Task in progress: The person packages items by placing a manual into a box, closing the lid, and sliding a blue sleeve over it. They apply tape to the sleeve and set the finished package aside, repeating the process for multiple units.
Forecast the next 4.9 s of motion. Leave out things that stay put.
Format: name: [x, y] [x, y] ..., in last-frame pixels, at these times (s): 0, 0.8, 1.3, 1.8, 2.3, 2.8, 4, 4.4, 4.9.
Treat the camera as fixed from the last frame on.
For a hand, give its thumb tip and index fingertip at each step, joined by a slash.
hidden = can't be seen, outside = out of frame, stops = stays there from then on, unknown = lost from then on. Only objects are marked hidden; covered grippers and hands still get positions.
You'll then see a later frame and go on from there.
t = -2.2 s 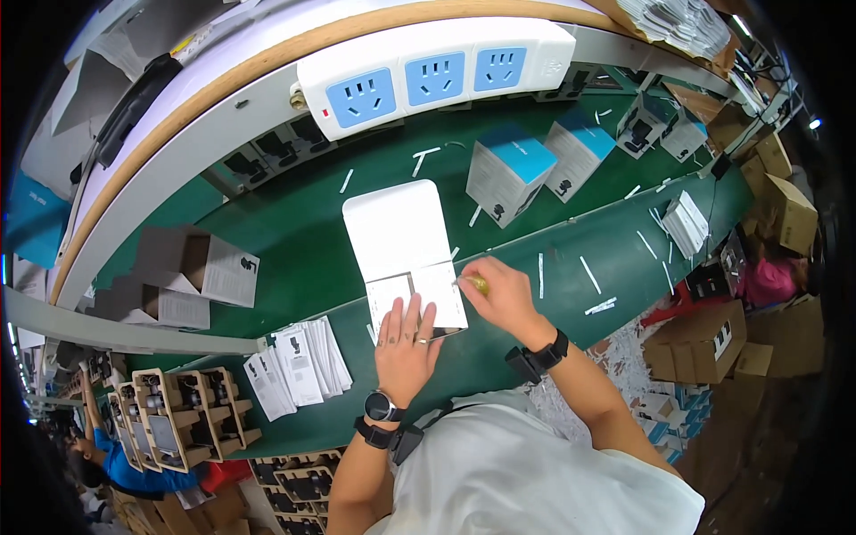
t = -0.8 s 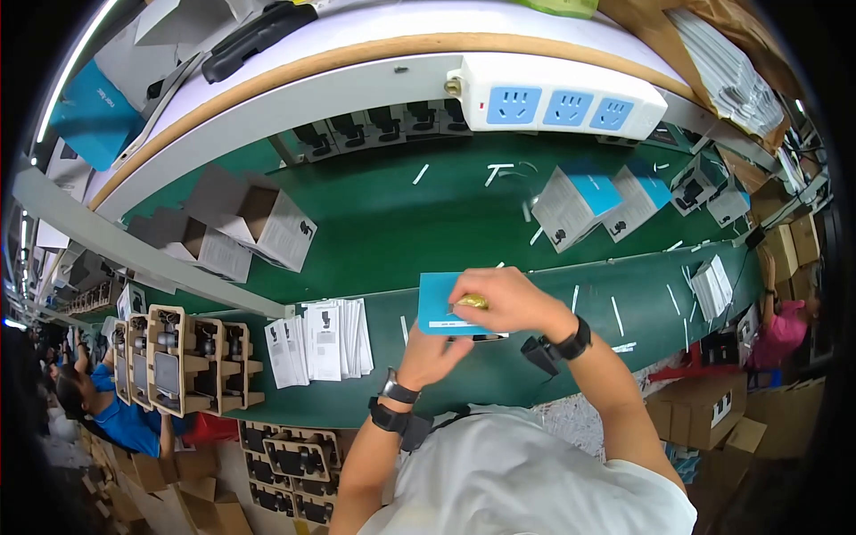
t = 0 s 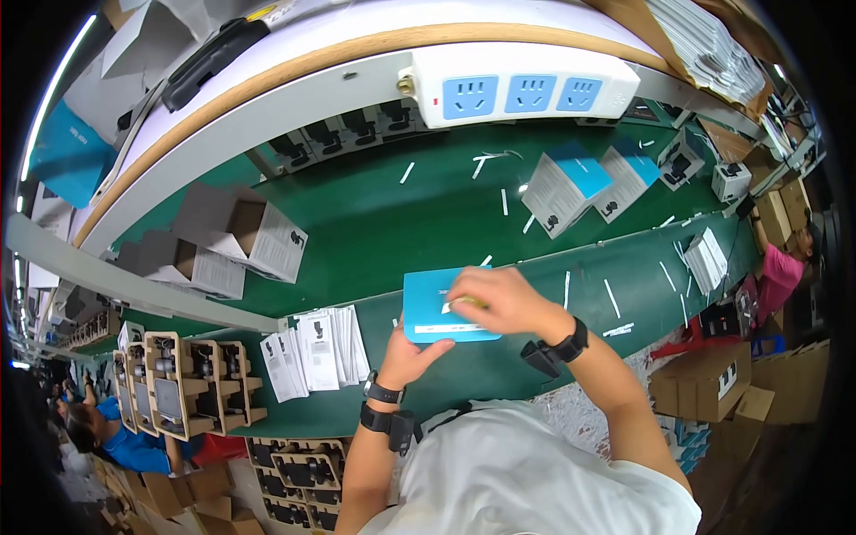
blue-lidded product box: [448, 305] [460, 294] [462, 299] [469, 280] [545, 201] [558, 187] stops
blue-lidded product box: [263, 238] [263, 238] [263, 238] [263, 238] [299, 229] [482, 269] [455, 313] stops
small yellow hand tool: [472, 304] [514, 337] [501, 362] [495, 315] hidden hidden [542, 336] [519, 325] [516, 295]
left hand: [449, 345]/[443, 324] [445, 337]/[434, 314] [462, 357]/[467, 319] [448, 344]/[433, 273] [291, 232]/[287, 224] [459, 317]/[462, 305] [428, 343]/[407, 312] [468, 359]/[474, 323] [465, 361]/[476, 326]
right hand: [461, 303]/[460, 296] [494, 339]/[496, 312] [486, 346]/[483, 330] [473, 342]/[469, 288] [546, 204]/[570, 180] [503, 303]/[525, 254] [523, 332]/[520, 318] [501, 325]/[499, 308] [504, 292]/[510, 289]

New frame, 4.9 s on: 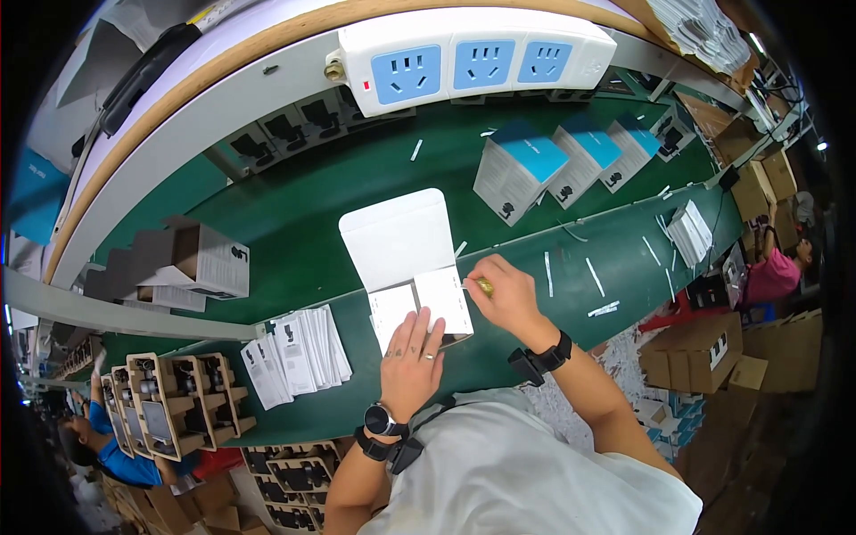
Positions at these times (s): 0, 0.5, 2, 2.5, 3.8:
small yellow hand tool: [483, 285] hidden [515, 283] [480, 346] [490, 342]
left hand: [437, 356]/[443, 320] [439, 357]/[440, 333] [419, 340]/[389, 308] [414, 360]/[406, 323] [417, 353]/[364, 283]
right hand: [470, 282]/[476, 279] [391, 304]/[402, 298] [487, 295]/[496, 254] [470, 337]/[461, 324] [466, 344]/[465, 315]

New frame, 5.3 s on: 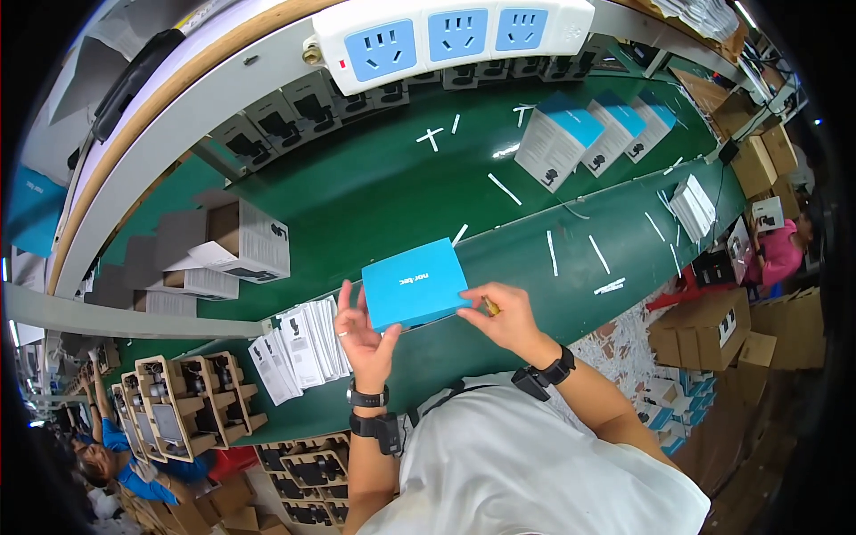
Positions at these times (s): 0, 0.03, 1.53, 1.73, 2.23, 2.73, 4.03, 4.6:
blue-lidded product box: [415, 285] [413, 285] [399, 289] [398, 295] [373, 289] [381, 247] [505, 127] [505, 127]
blue-lidded product box: [247, 241] [247, 241] [247, 241] [247, 241] [247, 241] [247, 241] [452, 281] [447, 288]
small yellow hand tool: [491, 306] [490, 307] [453, 288] [462, 294] hidden hidden hidden [550, 302]
left hand: [395, 325]/[382, 307] [395, 326]/[381, 306] [421, 327]/[393, 269] [411, 340]/[398, 282] [416, 338]/[403, 283] [362, 270]/[350, 238] [324, 333]/[317, 329] [317, 349]/[312, 353]
right hand: [462, 314]/[462, 292] [461, 315]/[462, 293] [439, 324]/[417, 274] [446, 328]/[421, 277] [441, 325]/[424, 277] [451, 269]/[442, 221] [495, 273]/[496, 268] [528, 307]/[525, 293]

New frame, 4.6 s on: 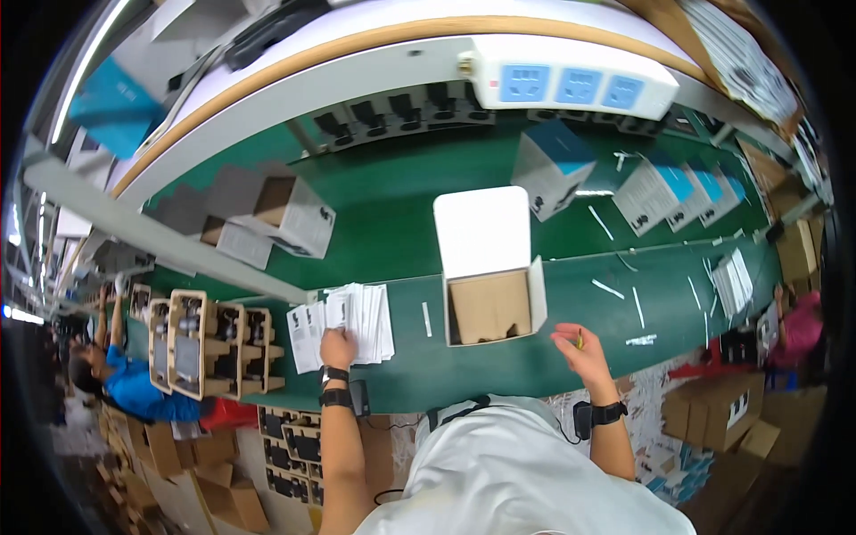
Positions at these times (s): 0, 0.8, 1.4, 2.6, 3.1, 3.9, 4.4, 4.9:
small yellow hand tool: [579, 341] [578, 347] [555, 292] [537, 256] [505, 323] [541, 340] [532, 351] [534, 310]
left hand: [355, 328]/[349, 330] [465, 326]/[428, 288] [497, 345]/[512, 312] [500, 351]/[503, 313] [485, 350]/[485, 333] [471, 344]/[471, 322] [497, 351]/[514, 317] [484, 337]/[476, 280]
right hand: [558, 340]/[559, 328] [558, 342]/[557, 331] [545, 289]/[551, 286] [533, 231]/[519, 249] [491, 335]/[496, 321] [525, 335]/[528, 319] [530, 347]/[525, 331] [505, 339]/[504, 284]

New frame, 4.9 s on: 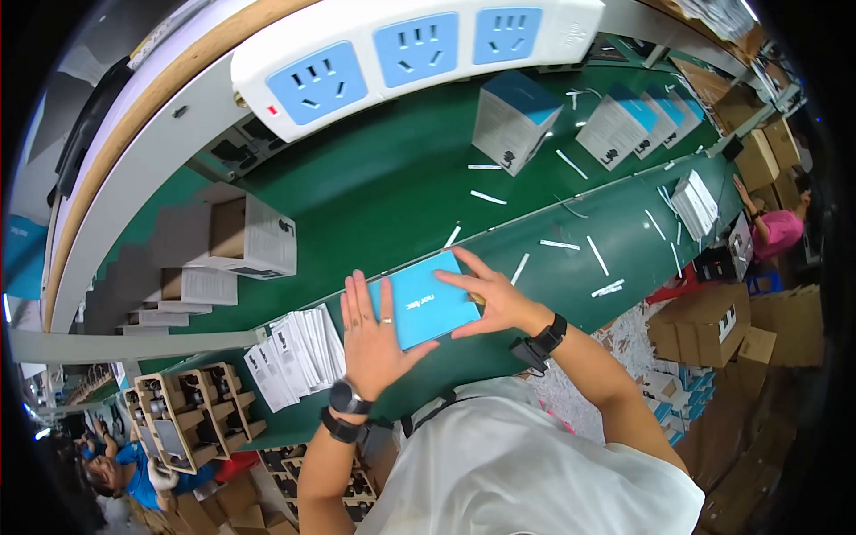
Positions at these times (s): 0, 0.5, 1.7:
blue-lidded product box: [427, 300] [414, 278] [455, 142]
blue-lidded product box: [251, 237] [251, 237] [416, 286]
small yellow hand tool: [477, 298] [478, 271] hidden
left hand: [431, 341]/[402, 287] [381, 296]/[356, 245] [309, 343]/[289, 337]
right hand: [455, 337]/[435, 279] [452, 298]/[445, 245] [461, 299]/[462, 274]

